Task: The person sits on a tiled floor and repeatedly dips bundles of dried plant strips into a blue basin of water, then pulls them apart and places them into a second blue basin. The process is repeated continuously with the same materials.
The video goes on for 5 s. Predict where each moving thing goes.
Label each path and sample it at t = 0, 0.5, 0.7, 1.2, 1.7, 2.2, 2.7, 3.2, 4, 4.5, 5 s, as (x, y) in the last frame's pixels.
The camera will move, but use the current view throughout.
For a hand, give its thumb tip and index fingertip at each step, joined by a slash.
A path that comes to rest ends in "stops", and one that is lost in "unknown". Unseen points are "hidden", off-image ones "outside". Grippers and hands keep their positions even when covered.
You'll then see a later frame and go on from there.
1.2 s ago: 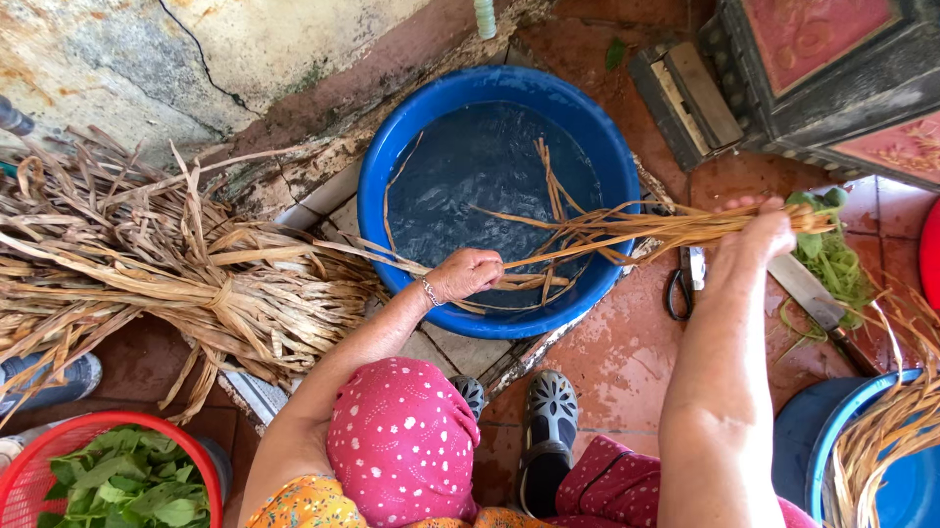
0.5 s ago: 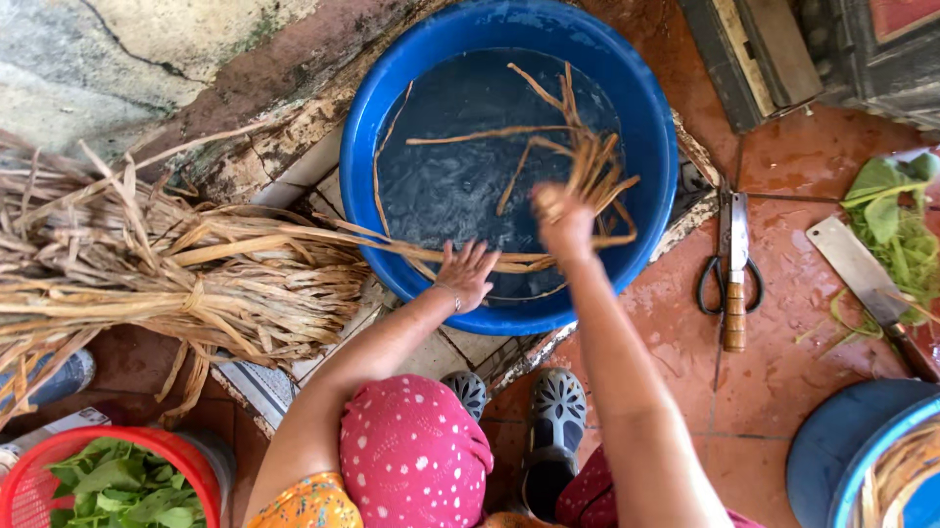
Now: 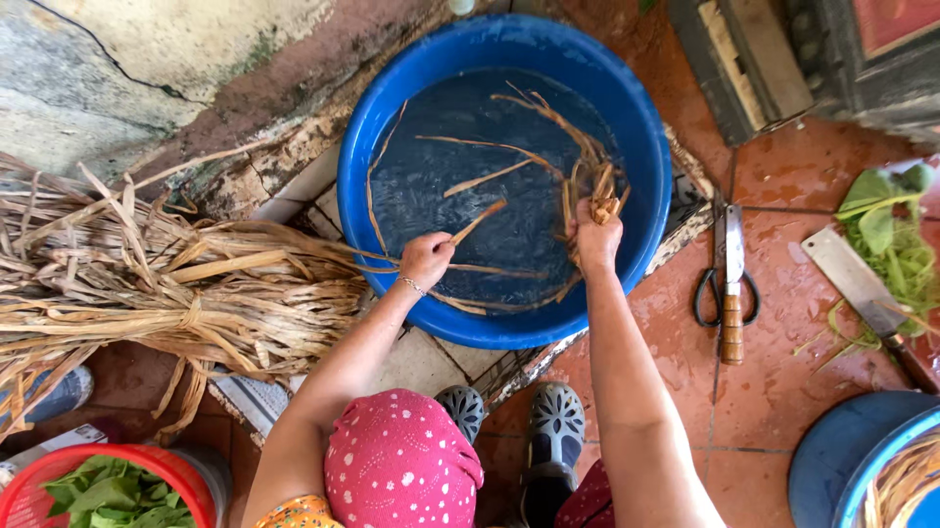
bunch of wet plant strips: (593, 188) (558, 220) (563, 226) (584, 210) (656, 225) (724, 245) (675, 174) (577, 229) (550, 208) (559, 225) (592, 221)
single tan plant strip: (458, 236) (509, 256) hidden hidden hidden hidden hidden hidden hidden hidden hidden
single tan plant strip: (385, 260) (385, 260) (385, 260) (385, 260) (385, 260) (385, 260) (385, 260) (437, 294) (507, 231) hidden hidden
left hand: (452, 244)/(456, 242) (511, 236)/(522, 232) (535, 212)/(538, 227) (546, 242)/(549, 262) (540, 292)/(532, 310) (508, 315)/(493, 336) (439, 223)/(430, 206) (451, 304)/(453, 300) (494, 236)/(501, 248) (542, 201)/(540, 199) (548, 245)/(540, 250)
right hand: (576, 206)/(577, 206) (542, 209)/(541, 199) (539, 213)/(527, 204) (607, 171)/(604, 177) (755, 162)/(748, 161) (884, 213)/(875, 203) (760, 125)/(764, 121) (509, 278)/(509, 270) (540, 191)/(542, 190) (556, 191)/(547, 185) (649, 164)/(642, 168)

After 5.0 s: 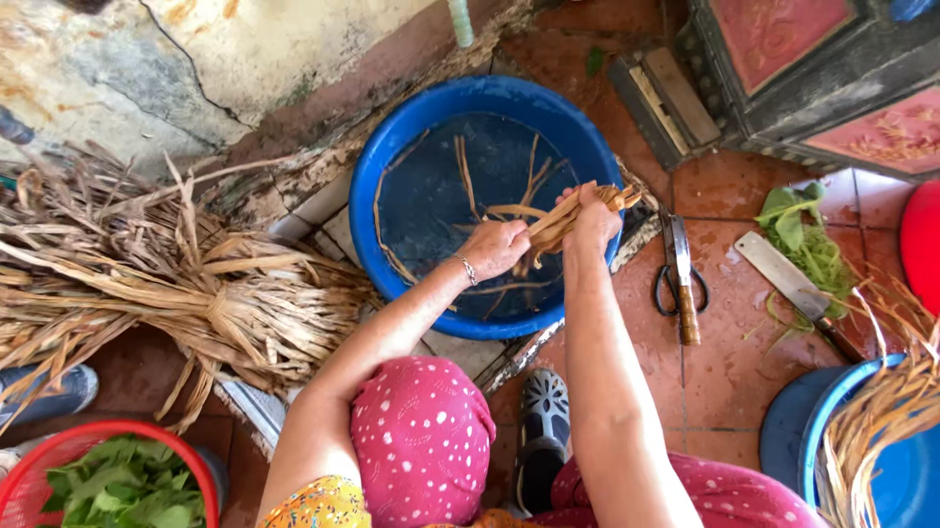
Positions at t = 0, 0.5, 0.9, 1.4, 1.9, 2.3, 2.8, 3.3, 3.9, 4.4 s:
bunch of wet plant strips: (558, 220) (629, 239) (651, 248) (638, 219) (551, 193) (553, 229) (617, 211) (547, 219) (602, 203) (580, 219)
thin curved plant strip: (376, 208) (376, 208) (376, 208) (376, 208) (376, 208) (384, 211) (416, 183) (497, 135) (487, 254) (556, 180)
left hand: (527, 234)/(521, 242) (518, 271)/(511, 280) (511, 283)/(498, 290) (451, 260)/(448, 261) (434, 301)/(454, 293) (418, 256)/(425, 260) (384, 172)/(379, 169) (500, 144)/(499, 144) (484, 220)/(481, 213) (571, 163)/(574, 150)
right hand: (595, 180)/(591, 183) (695, 207)/(696, 205) (739, 231)/(739, 230) (754, 186)/(746, 186) (526, 212)/(526, 208) (512, 264)/(511, 260) (677, 163)/(680, 167) (563, 166)/(551, 168) (643, 156)/(643, 152) (566, 183)/(574, 167)

